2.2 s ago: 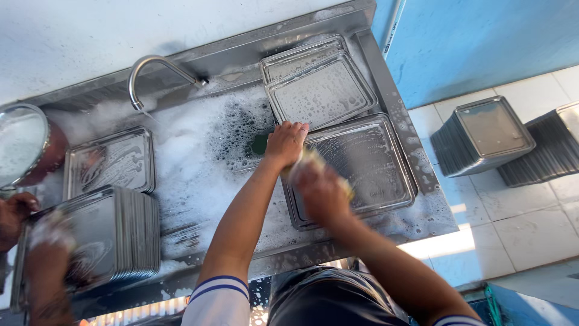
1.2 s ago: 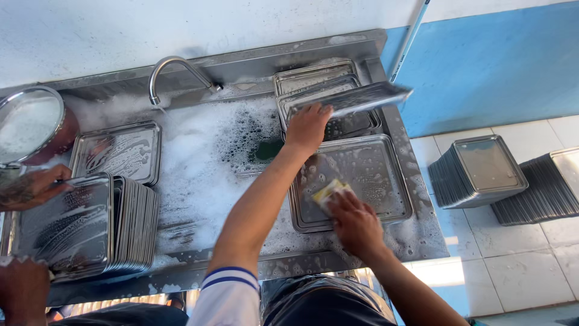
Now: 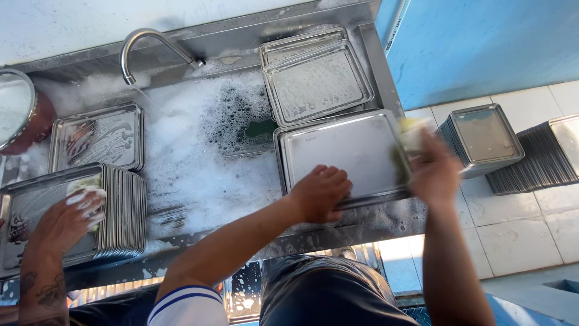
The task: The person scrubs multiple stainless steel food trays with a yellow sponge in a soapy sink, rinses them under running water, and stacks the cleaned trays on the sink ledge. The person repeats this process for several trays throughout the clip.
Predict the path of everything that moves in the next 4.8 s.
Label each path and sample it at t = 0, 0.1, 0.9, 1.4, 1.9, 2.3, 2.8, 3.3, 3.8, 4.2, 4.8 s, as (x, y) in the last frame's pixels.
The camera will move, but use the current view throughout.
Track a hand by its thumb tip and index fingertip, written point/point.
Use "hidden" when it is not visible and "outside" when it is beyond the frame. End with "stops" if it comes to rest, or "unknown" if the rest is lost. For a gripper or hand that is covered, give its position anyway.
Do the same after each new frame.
yellow sponge: (412, 145) (362, 167) (382, 172) (339, 164) (312, 180) (381, 157) (398, 168) (464, 149) (356, 156) (389, 84) (332, 172)
stainless steel tray: (342, 160) (340, 167) (357, 125) (319, 63) stops
stainless steel tray: hidden hidden (325, 195) (325, 195) (341, 163) (340, 160) (344, 163) (338, 112) (363, 132) (352, 129) (372, 14)
left hand: (341, 199)/(343, 178) (334, 167)/(327, 140) (315, 114)/(295, 118) (315, 123)/(315, 115) (299, 130)/(299, 125) (292, 179)/(279, 173) (292, 182)/(280, 169) (282, 133)/(280, 127) (317, 147)/(315, 120) (318, 107)/(299, 114) (312, 79)/(302, 67)
right hand: (419, 155)/(419, 134) (352, 193)/(342, 173) (394, 190)/(390, 171) (337, 190)/(328, 166) (319, 199)/(300, 186) (376, 181)/(376, 152) (405, 171)/(403, 145) (484, 164)/(465, 131) (360, 187)/(353, 163) (378, 103)/(377, 82) (334, 196)/(326, 177)

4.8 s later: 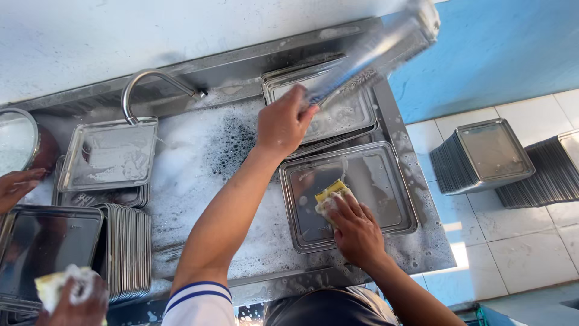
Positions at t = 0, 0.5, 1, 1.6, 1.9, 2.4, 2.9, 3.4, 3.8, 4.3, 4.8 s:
yellow sponge: (335, 199) (327, 197) (326, 196) (327, 193) (329, 192) (343, 210) (343, 210) (343, 210) (335, 209) (310, 208) (324, 225)
stainless steel tray: (371, 56) (326, 106) (327, 91) (314, 70) (314, 78) (308, 94) (327, 73) (321, 104) (320, 119) (320, 108) (320, 108)
stack of stainless steel trays: (326, 109) (326, 109) (326, 109) (326, 109) (326, 109) (306, 83) (322, 59) (319, 99) (319, 117) stops
left hand: (311, 113)/(301, 101) (324, 150)/(324, 130) (338, 141)/(332, 102) (316, 125)/(310, 119) (306, 128)/(298, 124) (274, 104)/(256, 101) (269, 92)/(262, 74) (261, 87)/(265, 98) (276, 136)/(267, 126) (327, 156)/(328, 152) (334, 167)/(327, 153)
right hand: (339, 228)/(330, 208) (333, 226)/(320, 199) (332, 221)/(319, 194) (335, 216)/(321, 189) (335, 216)/(323, 188) (346, 102)/(361, 86) (374, 61)/(371, 53) (359, 76)/(357, 83) (338, 223)/(330, 183) (317, 241)/(307, 210) (343, 254)/(322, 235)

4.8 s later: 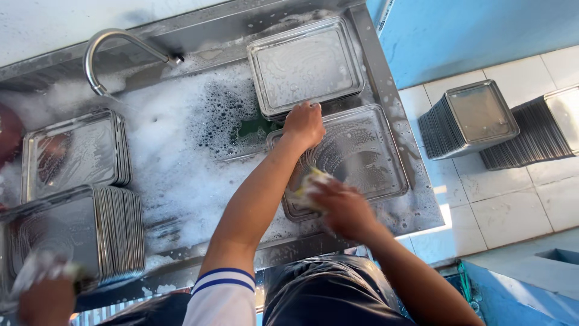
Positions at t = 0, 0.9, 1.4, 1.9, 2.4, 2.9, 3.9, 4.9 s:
yellow sponge: (314, 188) (309, 184) (303, 191) (432, 180) (348, 174) (317, 175) (468, 146) (370, 170)
stainless steel tray: (340, 161) (337, 170) (342, 169) (335, 168) (315, 75) (304, 68) stops
stainless steel tray: hidden hidden hidden hidden (345, 169) (341, 165) (359, 154) (368, 125)
left hand: (322, 127)/(315, 114) (312, 143)/(296, 123) (305, 131)/(304, 121) (312, 142)/(294, 138) (303, 109)/(307, 104) (318, 122)/(317, 122) (346, 192)/(350, 186) (311, 125)/(301, 133)
right hand: (332, 211)/(312, 194) (317, 213)/(302, 193) (302, 215)/(284, 202) (426, 181)/(437, 169) (351, 200)/(342, 189) (319, 195)/(312, 187) (467, 149)/(468, 141) (371, 196)/(363, 186)

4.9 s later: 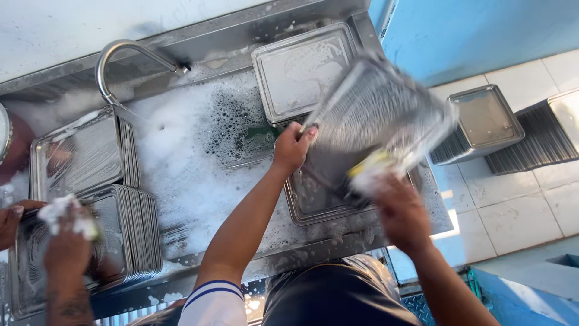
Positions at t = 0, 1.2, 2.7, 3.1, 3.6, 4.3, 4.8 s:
yellow sponge: (375, 171) (320, 191) (333, 199) (427, 161) (351, 167) (354, 162) (347, 187)
stainless steel tray: (375, 125) (316, 69) (316, 69) (316, 69) (316, 69) hidden hidden
stainless steel tray: (321, 197) (347, 166) (361, 190) (361, 197) (335, 59) (311, 69) (311, 69)
stainless steel tray: hidden hidden (351, 134) (351, 134) (351, 134) (351, 134) (350, 169)
left hand: (316, 128)/(306, 136) (316, 133)/(312, 127) (335, 144)/(324, 150) (349, 162)/(323, 159) (308, 97)/(314, 88) (317, 120)/(326, 121) (329, 129)/(323, 120)
right hand: (378, 197)/(370, 187) (325, 209)/(315, 207) (322, 219)/(308, 203) (432, 177)/(432, 160) (345, 194)/(335, 177) (350, 184)/(341, 172) (363, 210)/(355, 206)

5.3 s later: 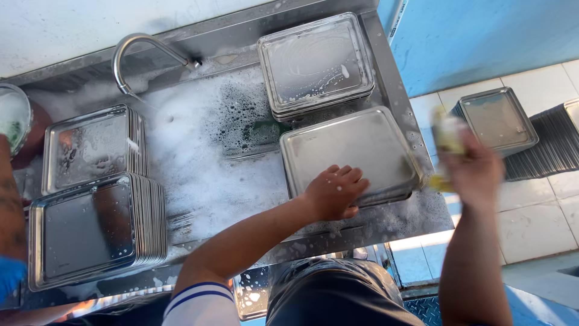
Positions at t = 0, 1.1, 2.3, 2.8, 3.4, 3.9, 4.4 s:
yellow sponge: (445, 145) (430, 164) (317, 180) (318, 194) (440, 152) (389, 148) (421, 160)
stainless steel tray: (349, 158) (369, 193) (311, 65) stops
stainless steel tray: hidden (333, 154) (333, 154) (342, 166) (347, 164) (350, 184) (351, 174)
left hand: (358, 200)/(361, 179) (344, 168)/(330, 156) (311, 119)/(311, 115) (319, 133)/(315, 123) (338, 211)/(349, 191) (329, 156)/(313, 149) (324, 147)/(306, 158)
right hand: (445, 146)/(453, 127) (428, 185)/(425, 172) (326, 205)/(313, 194) (325, 218)/(315, 210) (443, 158)/(445, 141) (380, 168)/(375, 155) (416, 183)/(416, 168)

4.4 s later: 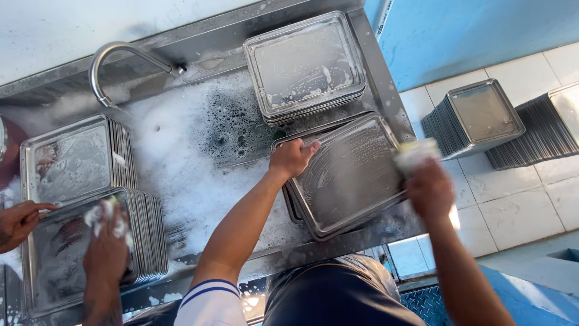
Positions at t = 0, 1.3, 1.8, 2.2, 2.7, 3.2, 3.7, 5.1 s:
yellow sponge: (417, 156) (365, 137) (381, 165) (360, 171) (418, 171) (417, 164) (432, 157) (365, 158)
stainless steel tray: (348, 174) (316, 75) stops
stainless steel tray: hidden (346, 167) (339, 164) (351, 164) (349, 164) (336, 161) (358, 150) (332, 48)
left hand: (319, 146)/(301, 157) (309, 133)/(311, 129) (289, 163)/(276, 155) (303, 183)/(291, 178) (301, 182)/(291, 173) (291, 173)/(281, 165) (305, 179)/(325, 170) (301, 97)/(304, 87)
right hand: (413, 179)/(412, 164) (360, 158)/(355, 144) (374, 188)/(368, 179) (370, 163)/(363, 152) (423, 172)/(422, 150) (432, 160)/(422, 142) (429, 156)/(438, 140) (355, 173)/(364, 152)

